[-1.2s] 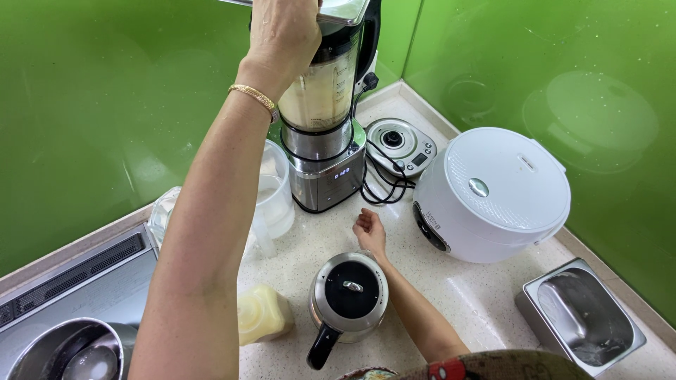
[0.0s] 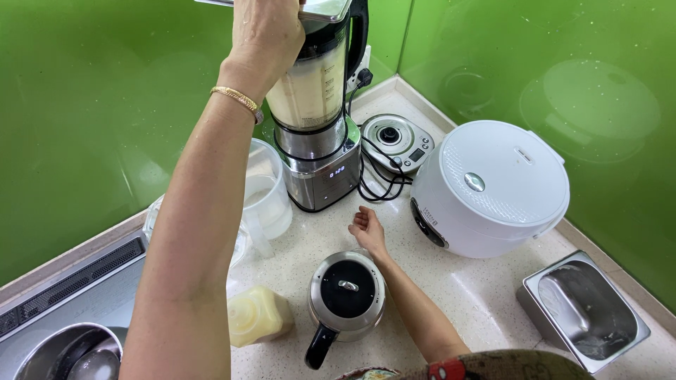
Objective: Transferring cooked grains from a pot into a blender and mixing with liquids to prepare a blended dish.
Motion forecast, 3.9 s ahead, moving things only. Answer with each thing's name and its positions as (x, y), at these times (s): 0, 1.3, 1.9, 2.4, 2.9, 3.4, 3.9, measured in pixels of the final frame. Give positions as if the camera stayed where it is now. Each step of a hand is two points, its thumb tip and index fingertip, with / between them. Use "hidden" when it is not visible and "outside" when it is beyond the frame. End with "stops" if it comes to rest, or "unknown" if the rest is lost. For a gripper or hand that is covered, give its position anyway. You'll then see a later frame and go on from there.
rectangular stainless steel pan lid: (317, 6) outside outside outside outside outside (622, 305)
left hand: (290, 9)/(294, 5) (293, 12)/(306, 8) (277, 26)/(304, 5) (261, 15)/outside (260, 24)/outside (300, 44)/(331, 24) (554, 306)/(608, 320)
right hand: (350, 227)/(361, 206) (373, 125)/(377, 94) (366, 67)/outside (372, 84)/(388, 17) (372, 93)/(385, 34) (399, 154)/(417, 103) (456, 374)/(476, 342)

